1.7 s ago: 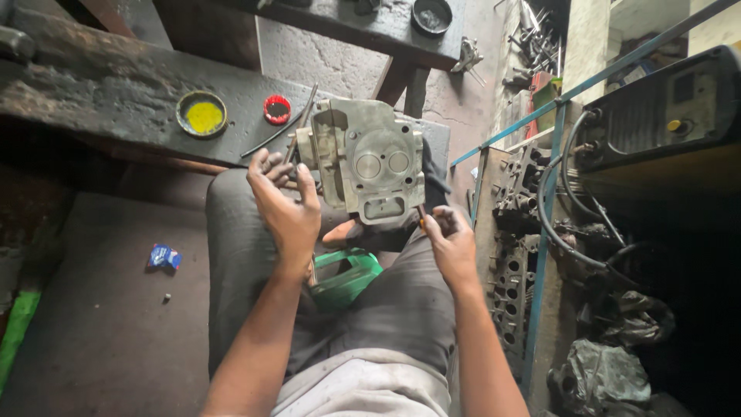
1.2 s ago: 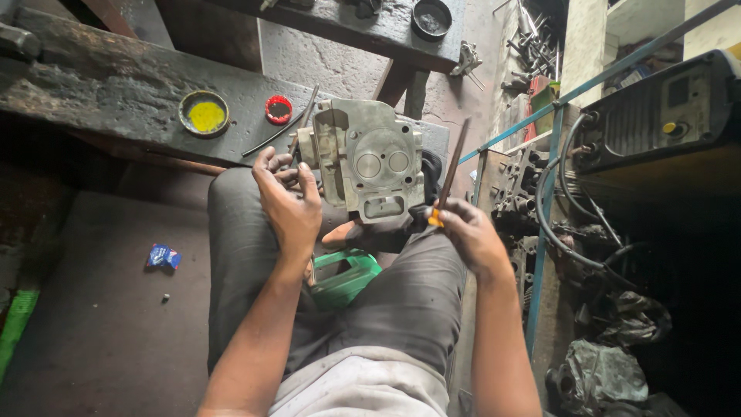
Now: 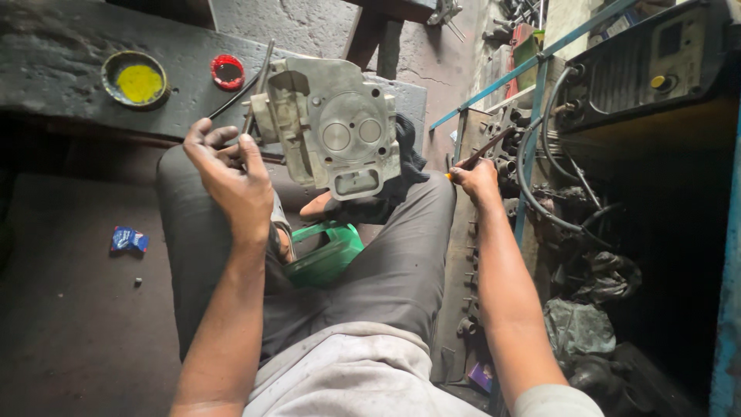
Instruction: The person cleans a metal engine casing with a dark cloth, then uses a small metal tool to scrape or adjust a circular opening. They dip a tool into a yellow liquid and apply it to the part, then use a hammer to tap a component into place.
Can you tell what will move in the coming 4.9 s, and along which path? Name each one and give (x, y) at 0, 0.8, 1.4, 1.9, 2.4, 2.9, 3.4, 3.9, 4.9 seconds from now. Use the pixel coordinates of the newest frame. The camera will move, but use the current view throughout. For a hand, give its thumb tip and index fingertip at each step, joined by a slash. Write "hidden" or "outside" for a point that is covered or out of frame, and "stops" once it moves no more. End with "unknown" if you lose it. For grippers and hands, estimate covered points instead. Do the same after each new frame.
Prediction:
wooden lapping stick with orange suction cup: (478, 153) (351, 197) (269, 142) (269, 139) (187, 149) (189, 151) (181, 148) (242, 170) (371, 226)
steel engine valve: (336, 137) (336, 137) (336, 137) (336, 137) (307, 135) (311, 131) (314, 136) (316, 142) (312, 227)
left hand: (245, 137)/(205, 120) (281, 146)/(265, 149) (278, 142)/(264, 140) (277, 146)/(264, 142) (363, 296)/(319, 181) (337, 183)/(330, 61) (277, 103)/outside (386, 308)/(331, 191) (277, 292)/(275, 238)
right hand: (453, 171)/(458, 168) (361, 177)/(360, 159) (307, 142)/(307, 135) (310, 140)/(311, 128) (403, 100)/(378, 10) (382, 152)/(345, 106) (358, 217)/(326, 188) (468, 53)/outside (435, 195)/(409, 203)

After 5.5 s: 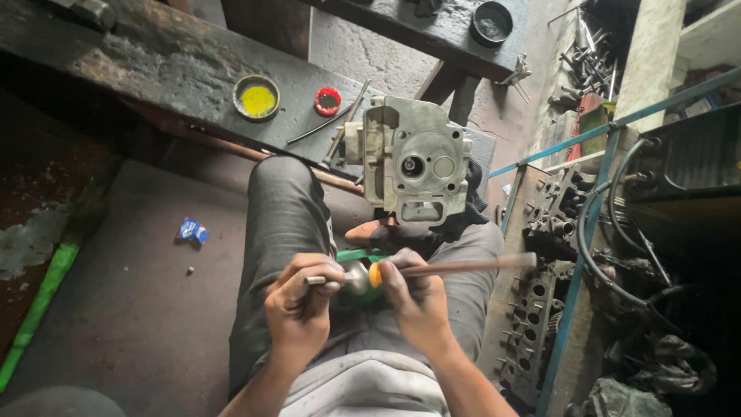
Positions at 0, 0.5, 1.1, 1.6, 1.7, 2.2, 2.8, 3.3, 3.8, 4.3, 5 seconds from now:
wooden lapping stick with orange suction cup: (452, 268) (348, 189) (298, 125) (292, 128) stops
steel engine valve: (338, 278) (264, 235) (256, 231) (254, 225) (253, 225) (251, 225) (256, 224) (260, 224) (259, 223) (265, 221) (444, 254)
left hand: (340, 274)/(339, 274) (243, 232)/(259, 226) (239, 228)/(253, 221) (240, 222)/(251, 219) (238, 222)/(252, 219) (235, 221)/(250, 218) (242, 221)/(252, 216) (245, 220)/(255, 214) (245, 220)/(255, 213) (249, 216)/(260, 208) (448, 260)/(448, 232)
right hand: (385, 270)/(382, 270) (332, 235)/(336, 226) (279, 148)/(290, 156) (258, 126)/(257, 104) (250, 127)/(252, 107) (264, 122)/(256, 112) (260, 115)/(257, 108) (260, 116)/(256, 108) (262, 114)/(258, 103) (305, 158)/(301, 109) (480, 353)/(486, 253)

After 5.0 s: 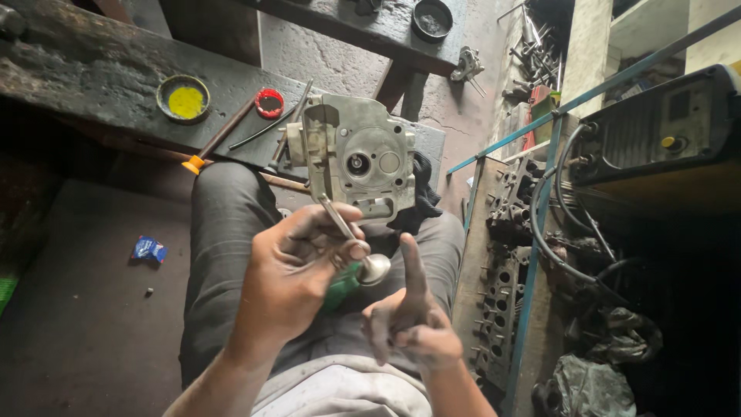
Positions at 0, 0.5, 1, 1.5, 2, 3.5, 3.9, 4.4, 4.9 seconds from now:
steel engine valve: (352, 240) (367, 266) (353, 281) (355, 277) (349, 278) (330, 267) (336, 264) (348, 268) (346, 262)
left hand: (358, 246)/(358, 217) (356, 280)/(374, 268) (351, 278)/(363, 275) (348, 274)/(360, 271) (348, 275)/(355, 271) (339, 269)/(335, 255) (345, 269)/(343, 256) (356, 272)/(352, 255) (355, 270)/(348, 251)
right hand: (403, 337)/(407, 236) (373, 336)/(421, 265) (382, 324)/(408, 266) (374, 315)/(409, 267) (380, 301)/(375, 290) (415, 250)/(447, 199) (386, 304)/(379, 251) (379, 299)/(381, 291) (386, 287)/(393, 245)

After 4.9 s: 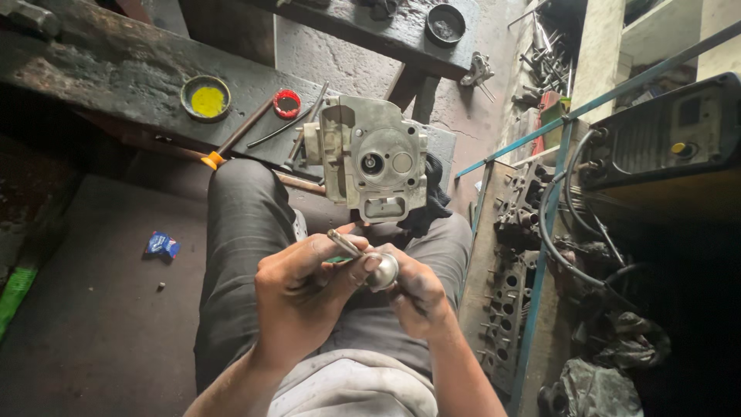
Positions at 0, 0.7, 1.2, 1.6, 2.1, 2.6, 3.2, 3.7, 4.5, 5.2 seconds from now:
steel engine valve: (361, 256) (352, 253) (347, 254) (347, 256) (349, 254) (303, 225) hidden hidden (330, 224) (350, 242)
left hand: (370, 263)/(363, 245) (357, 256)/(352, 238) (357, 254)/(350, 247) (356, 254)/(347, 256) (359, 255)/(345, 255) (313, 223)/(306, 224) (321, 229)/(317, 226) (319, 226)/(317, 221) (331, 232)/(327, 206) (349, 244)/(356, 228)
right hand: (398, 285)/(405, 242) (380, 286)/(393, 259) (383, 288)/(381, 258) (386, 292)/(375, 273) (379, 291)/(383, 259) (372, 264)/(374, 204) (243, 128)/(292, 100) (252, 129)/(294, 97) (391, 310)/(382, 223) (408, 318)/(393, 235)

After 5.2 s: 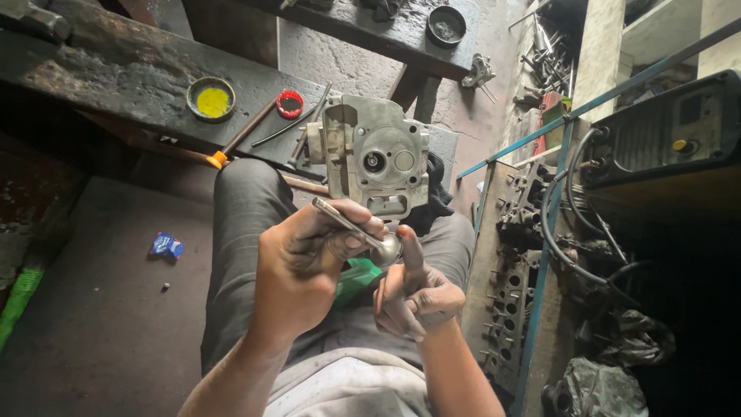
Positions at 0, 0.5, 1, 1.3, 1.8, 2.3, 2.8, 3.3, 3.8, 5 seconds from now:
steel engine valve: (360, 232) (359, 222) (337, 222) (310, 209) (302, 209) (307, 207) (308, 202) (342, 250) (376, 249) (378, 173)
left hand: (359, 234)/(366, 218) (363, 225)/(357, 215) (340, 223)/(341, 215) (322, 215)/(312, 204) (309, 209)/(302, 208) (317, 211)/(309, 206) (315, 211)/(308, 203) (328, 257)/(340, 245) (370, 271)/(376, 257) (270, 188)/(261, 180)
right hand: (415, 309)/(402, 226) (417, 300)/(394, 224) (396, 292)/(379, 241) (438, 218)/(447, 173) (428, 200)/(430, 190) (428, 197)/(434, 182) (428, 183)/(437, 179) (465, 222)/(465, 196) (404, 259)/(395, 217) (373, 184)/(384, 175)

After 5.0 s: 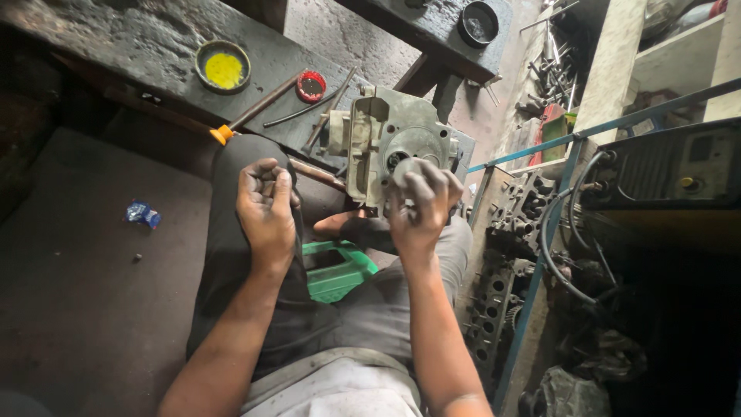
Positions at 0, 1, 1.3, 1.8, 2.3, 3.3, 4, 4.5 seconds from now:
left hand: (286, 174)/(277, 164) (358, 218)/(370, 219) outside (570, 395)/(590, 412) (591, 393)/(604, 401) (618, 388)/(632, 367) (328, 179)/(316, 165) (305, 143)/(283, 123)
right hand: (397, 185)/(413, 178) (480, 186)/(482, 173) (464, 184)/(469, 171) (458, 188)/(466, 174) (456, 189)/(465, 175) (456, 189)/(465, 176) (448, 195)/(459, 174) (444, 189)/(454, 190)

